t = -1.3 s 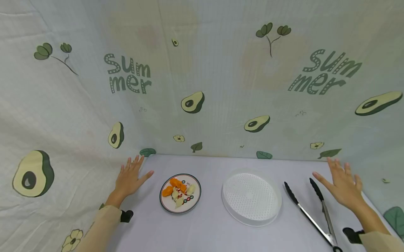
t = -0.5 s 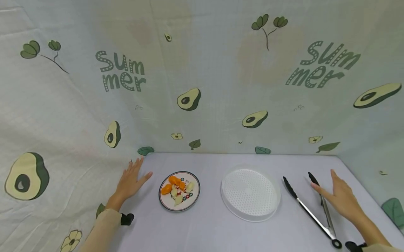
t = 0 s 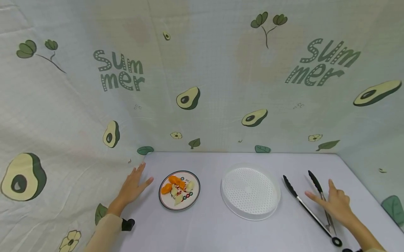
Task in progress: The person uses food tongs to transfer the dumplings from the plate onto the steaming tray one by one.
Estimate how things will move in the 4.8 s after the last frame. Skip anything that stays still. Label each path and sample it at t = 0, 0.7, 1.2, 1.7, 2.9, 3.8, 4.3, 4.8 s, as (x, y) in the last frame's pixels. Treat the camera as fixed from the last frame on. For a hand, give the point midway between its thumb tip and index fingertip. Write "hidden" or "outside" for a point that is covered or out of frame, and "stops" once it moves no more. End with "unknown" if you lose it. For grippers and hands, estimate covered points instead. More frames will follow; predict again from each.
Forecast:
metal tongs with black tips: (316, 207) (316, 207) (316, 207) (316, 208) (318, 207) (324, 195) (310, 189) (295, 186)
left hand: (146, 174) (157, 183) (162, 190) stops
right hand: (326, 187) (322, 196) (321, 198) (320, 201) (323, 200) (330, 189) (316, 184) (297, 182)

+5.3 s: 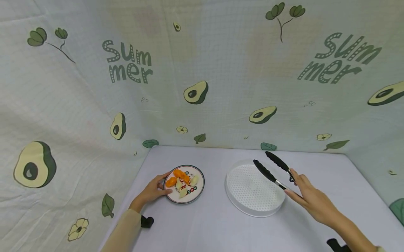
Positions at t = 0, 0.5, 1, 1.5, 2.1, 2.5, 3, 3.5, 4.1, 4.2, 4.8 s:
metal tongs with black tips: (290, 184) (283, 184) (271, 185) (249, 182) (229, 181) (222, 182) (218, 182) stops
right hand: (292, 181) (284, 182) (272, 184) (248, 183) (226, 183) (218, 184) (215, 186) stops

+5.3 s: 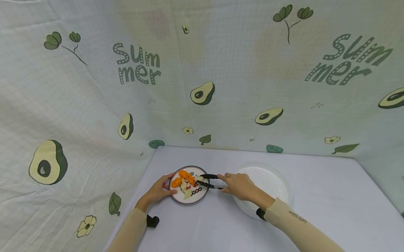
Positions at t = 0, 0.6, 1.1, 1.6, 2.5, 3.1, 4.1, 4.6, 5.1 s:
metal tongs with black tips: (224, 183) (235, 177) (254, 176) (273, 178) (279, 182) (279, 182) (261, 174) (243, 175) (226, 182)
pale yellow dumpling: (200, 178) (211, 169) (228, 165) (247, 166) (256, 173) (253, 174) stops
right hand: (220, 186) (233, 180) (254, 179) (273, 181) (280, 186) (280, 186) (260, 176) (242, 178) (225, 186)

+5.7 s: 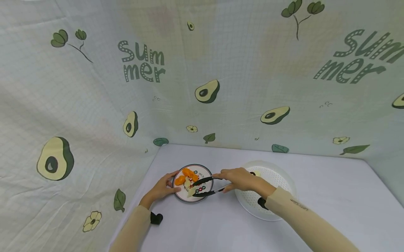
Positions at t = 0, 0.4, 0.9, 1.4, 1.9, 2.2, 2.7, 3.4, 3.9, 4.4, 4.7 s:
metal tongs with black tips: (218, 183) (216, 183) (216, 185) (217, 185) (219, 184) (226, 181) (238, 179) (263, 178) (276, 183) stops
pale yellow dumpling: (191, 193) (191, 193) (191, 193) (192, 191) (194, 188) (199, 184) (210, 179) (233, 174) (245, 178) (248, 181) (248, 181)
right hand: (219, 187) (216, 186) (216, 188) (216, 189) (219, 188) (225, 185) (238, 182) (265, 181) (278, 187) (279, 190) (278, 191)

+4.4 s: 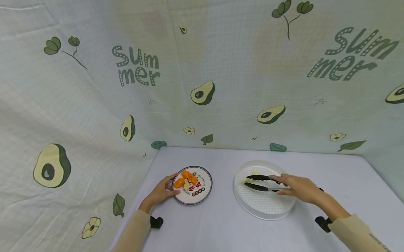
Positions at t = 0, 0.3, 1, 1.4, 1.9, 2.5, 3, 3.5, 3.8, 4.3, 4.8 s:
metal tongs with black tips: (275, 184) (275, 185) (273, 180) (271, 175) (260, 173) (235, 175) (221, 183) (213, 188) stops
right hand: (277, 189) (276, 189) (275, 186) (272, 179) (260, 175) (234, 178) (219, 185) (212, 190) stops

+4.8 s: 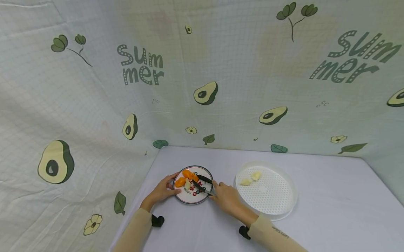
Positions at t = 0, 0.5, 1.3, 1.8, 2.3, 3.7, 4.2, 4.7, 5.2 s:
metal tongs with black tips: (213, 190) (216, 187) (229, 192) (246, 196) (268, 200) (294, 195) (295, 193) (289, 187) (267, 187)
orange dumpling: (195, 178) (195, 175) (204, 176) (220, 178) (241, 179) (272, 178) (271, 182) (271, 182) hidden
right hand: (212, 192) (213, 189) (227, 193) (245, 199) (268, 202) (295, 198) (297, 195) (291, 188) (267, 187)

